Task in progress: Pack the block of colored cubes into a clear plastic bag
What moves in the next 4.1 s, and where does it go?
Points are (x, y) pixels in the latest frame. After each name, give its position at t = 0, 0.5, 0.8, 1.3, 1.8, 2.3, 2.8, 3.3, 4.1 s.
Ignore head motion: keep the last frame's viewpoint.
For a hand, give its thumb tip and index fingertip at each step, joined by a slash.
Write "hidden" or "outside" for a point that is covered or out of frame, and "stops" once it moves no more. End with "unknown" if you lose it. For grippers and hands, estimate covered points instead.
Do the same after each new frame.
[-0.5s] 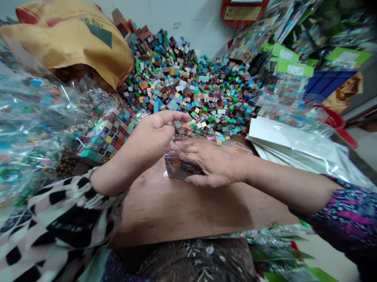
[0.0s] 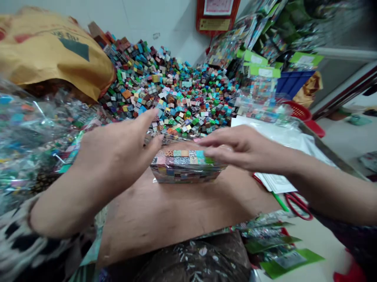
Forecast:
block of colored cubes in clear plastic bag: (187, 166) (197, 173) (207, 166) (211, 164) (212, 167) (218, 166) (218, 167) (210, 166) (182, 175)
left hand: (162, 131)/(159, 115) (222, 167)/(228, 166) (223, 174)/(229, 161) (219, 173)/(228, 158) (222, 181)/(230, 163) (221, 182)/(232, 174) (220, 179)/(230, 175) (224, 181)/(228, 171) (160, 141)/(164, 140)
right hand: (206, 153)/(196, 150) (221, 149)/(228, 165) (228, 148)/(238, 163) (231, 145)/(240, 159) (232, 147)/(242, 162) (231, 139)/(239, 150) (224, 136)/(237, 148) (230, 138)/(242, 150) (171, 175)/(159, 180)

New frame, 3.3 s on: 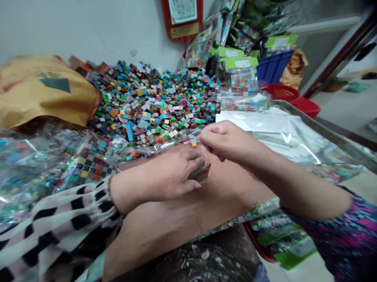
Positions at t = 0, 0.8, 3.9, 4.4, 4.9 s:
block of colored cubes in clear plastic bag: (184, 169) (160, 182) (193, 172) (186, 171) (173, 180)
left hand: (199, 181)/(205, 171) (133, 155)/(138, 154) unknown
right hand: (198, 139)/(208, 149) (153, 184)/(144, 191) (195, 145)/(186, 137) (198, 141)/(191, 137) (187, 187)/(187, 174)

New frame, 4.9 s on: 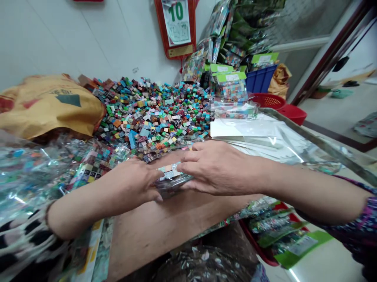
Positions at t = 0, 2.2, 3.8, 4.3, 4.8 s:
block of colored cubes in clear plastic bag: (174, 179) (178, 185) (170, 184) (171, 188) (174, 186)
left hand: (160, 188)/(159, 184) (170, 173)/(169, 176) (163, 160)/(159, 167) (167, 168)/(163, 175) (162, 169)/(165, 174)
right hand: (185, 182)/(185, 173) (163, 156)/(169, 157) (175, 157)/(173, 166) unknown

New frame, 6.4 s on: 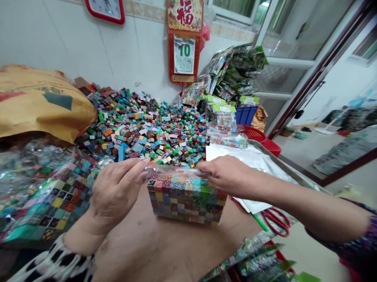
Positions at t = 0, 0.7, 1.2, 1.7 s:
block of colored cubes in clear plastic bag: (187, 197) hidden hidden (216, 124)
left hand: (142, 173)/(148, 160) (194, 218)/(198, 223) (202, 227)/(200, 230) (199, 225)/(200, 227)

